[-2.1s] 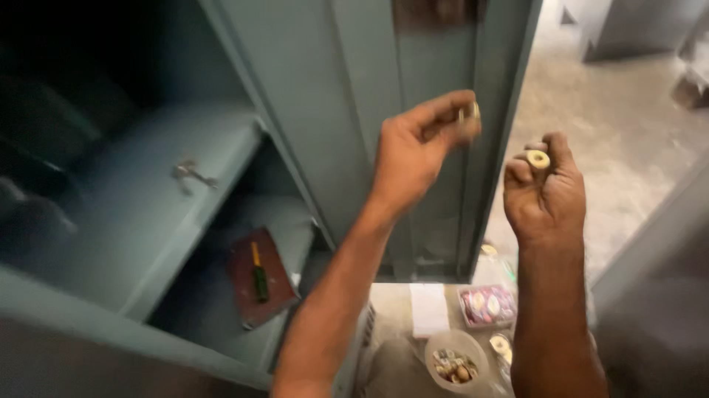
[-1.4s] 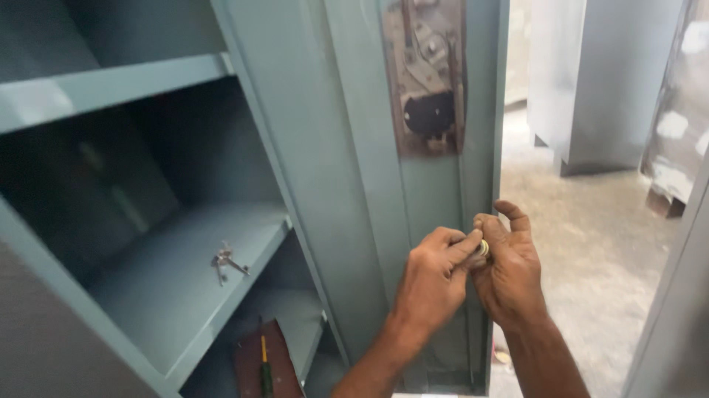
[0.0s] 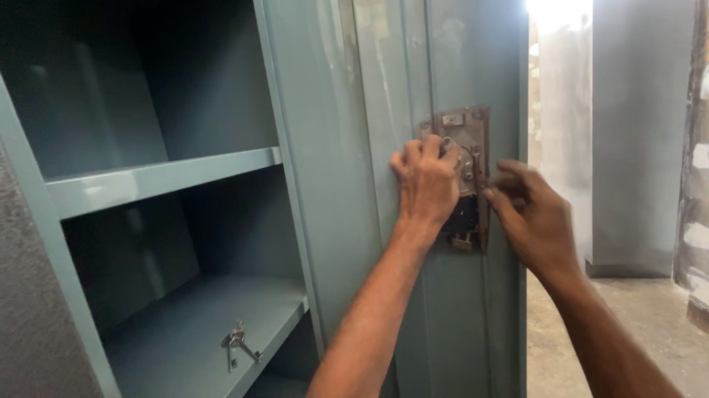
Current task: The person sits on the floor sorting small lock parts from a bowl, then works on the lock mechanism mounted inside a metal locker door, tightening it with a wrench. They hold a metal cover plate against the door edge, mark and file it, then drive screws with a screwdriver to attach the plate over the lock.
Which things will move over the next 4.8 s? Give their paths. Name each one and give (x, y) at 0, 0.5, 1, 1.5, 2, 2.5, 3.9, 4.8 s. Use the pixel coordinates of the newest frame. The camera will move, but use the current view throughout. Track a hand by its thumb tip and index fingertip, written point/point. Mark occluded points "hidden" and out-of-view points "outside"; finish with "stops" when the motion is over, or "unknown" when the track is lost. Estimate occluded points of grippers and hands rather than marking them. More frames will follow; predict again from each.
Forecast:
left hand: (456, 168)/(457, 150) (457, 172)/(455, 153) (456, 186)/(447, 175) (477, 227)/(460, 190) (482, 240)/(458, 191) (485, 243)/(458, 191) (490, 244)/(461, 192) unknown
right hand: (493, 189)/(499, 172) (460, 163)/(457, 152) (469, 170)/(463, 157) (464, 163)/(462, 152) (465, 159)/(473, 157) (462, 161)/(471, 158) (457, 161)/(499, 166) unknown

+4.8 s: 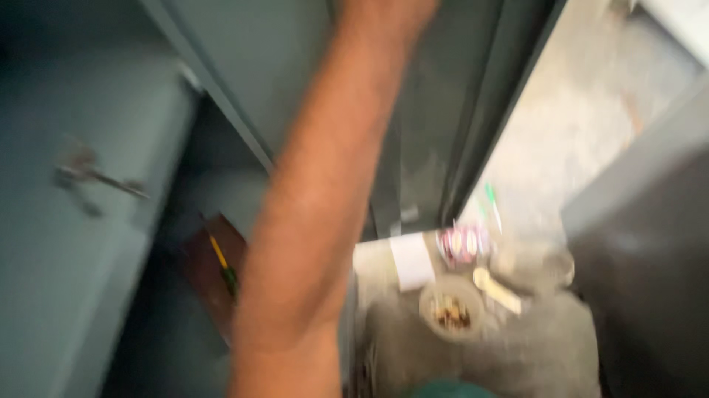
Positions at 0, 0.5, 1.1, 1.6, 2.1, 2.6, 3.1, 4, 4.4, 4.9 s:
grey-green metal locker door: hidden hidden (359, 128) (322, 185) (297, 137) outside outside outside outside outside
steel wrench: hidden hidden hidden (438, 207) (450, 199) (523, 156) outside outside outside outside

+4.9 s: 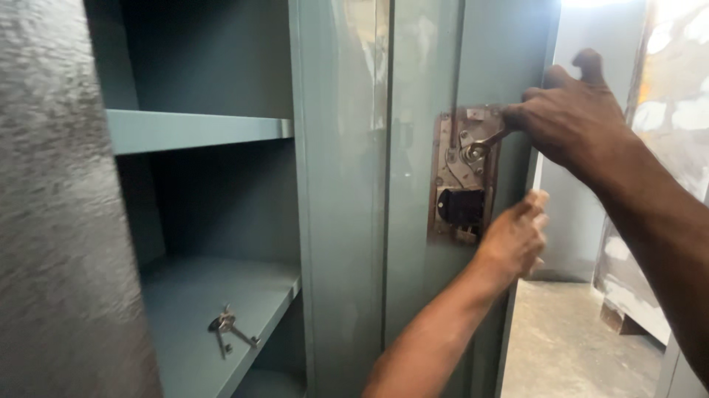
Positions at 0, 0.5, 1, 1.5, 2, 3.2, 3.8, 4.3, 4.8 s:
grey-green metal locker door: (449, 210) (447, 214) (451, 216) (454, 212) (458, 217) stops
steel wrench: (502, 134) (493, 127) (521, 164) (491, 130) (476, 130) (526, 138) (509, 140) (452, 174) (526, 138)
left hand: (536, 264)/(527, 240) (510, 302)/(514, 256) (514, 290)/(513, 258) (517, 290)/(517, 258) (520, 291)/(519, 259) (527, 293)/(520, 259) (529, 290)/(524, 263) (521, 284)/(520, 255) (526, 297)/(523, 262)
right hand: (524, 116)/(518, 132) (517, 114)/(508, 120) (526, 173)/(527, 178) (522, 112)/(516, 116) (492, 116)/(488, 108) (540, 130)/(550, 120) (514, 133)/(542, 124) (442, 179)/(443, 182) (538, 134)/(555, 131)

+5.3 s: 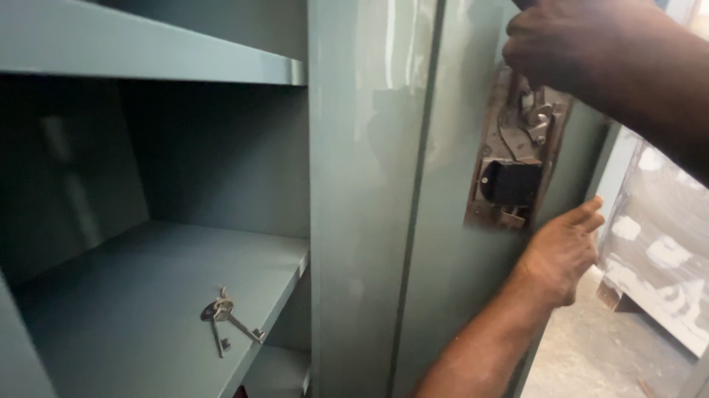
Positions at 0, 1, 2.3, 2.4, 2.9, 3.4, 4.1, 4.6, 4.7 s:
grey-green metal locker door: (490, 190) (492, 193) (495, 195) (492, 194) (495, 195) (493, 195) (495, 197) (598, 229) (598, 229)
steel wrench: (536, 91) (584, 115) (560, 84) (559, 83) (570, 79) (592, 95) (602, 134) hidden hidden
brass nut: (541, 117) (539, 117) (537, 121) (539, 120) (541, 119) (543, 120) (555, 120) (563, 119) (565, 118)
left hand: (565, 277)/(562, 246) (564, 290)/(569, 250) (563, 293)/(564, 254) (564, 292)/(565, 254) (560, 292)/(562, 263) (563, 293)/(568, 262) (591, 306)/(606, 262) (492, 324)/(482, 296) (430, 357)/(429, 330)
right hand: (558, 73)/(568, 63) (601, 120)/(623, 131) (574, 77)/(595, 57) (568, 78)/(588, 55) (576, 95)/(586, 50) (589, 113)/(636, 87) (582, 134)/(641, 144) (394, 395)/(389, 360) (399, 390)/(388, 350)

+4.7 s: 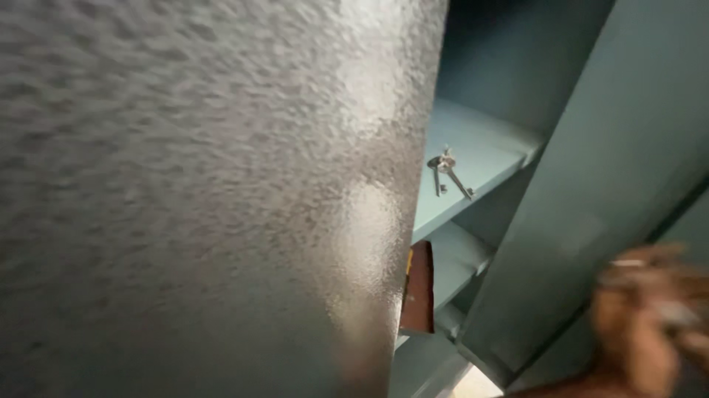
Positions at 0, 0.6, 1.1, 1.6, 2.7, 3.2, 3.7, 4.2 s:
grey-green metal locker door: (631, 199) (631, 199) (631, 199) (631, 199) outside hidden outside hidden
bunch of keys: (445, 168) (474, 190) (549, 332) (706, 282) outside hidden outside outside
left hand: (623, 282)/(638, 263) (507, 297)/(512, 302) (579, 319)/(576, 307) (702, 268)/outside outside outside outside outside
right hand: (566, 300)/(572, 263) (567, 203)/(548, 183) outside outside outside outside outside outside

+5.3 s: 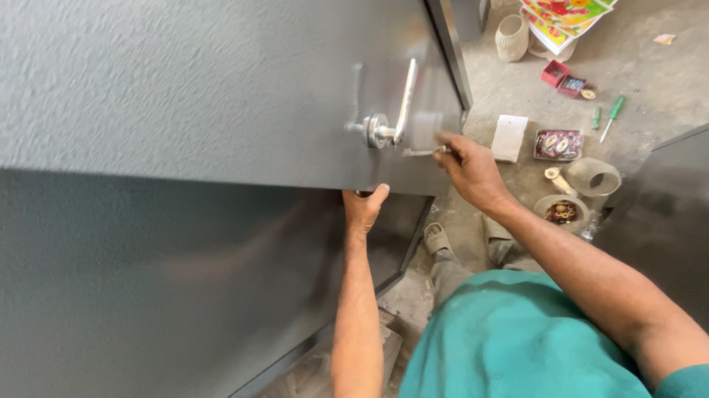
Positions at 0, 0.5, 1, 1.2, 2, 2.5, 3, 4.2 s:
grey-green metal locker door: (288, 94) (281, 98) (277, 101) (274, 102) (272, 103) (271, 101) (272, 108) (271, 110)
bunch of keys: (434, 151) (420, 153) (418, 150) (418, 150) (411, 155) (406, 150) (404, 153) (412, 145)
left hand: (385, 186)/(375, 171) (381, 192)/(371, 175) (377, 200)/(371, 185) (376, 203)/(368, 187) (372, 207)/(361, 187) (366, 210)/(355, 192) (367, 210)/(355, 192) (387, 196)/(380, 182)
right hand: (438, 157)/(440, 132) (424, 147)/(419, 154) (423, 137)/(415, 149) (426, 135)/(418, 147) (419, 155)/(413, 158) (417, 166)/(415, 152) (420, 159)/(411, 150) (412, 150)/(417, 158)

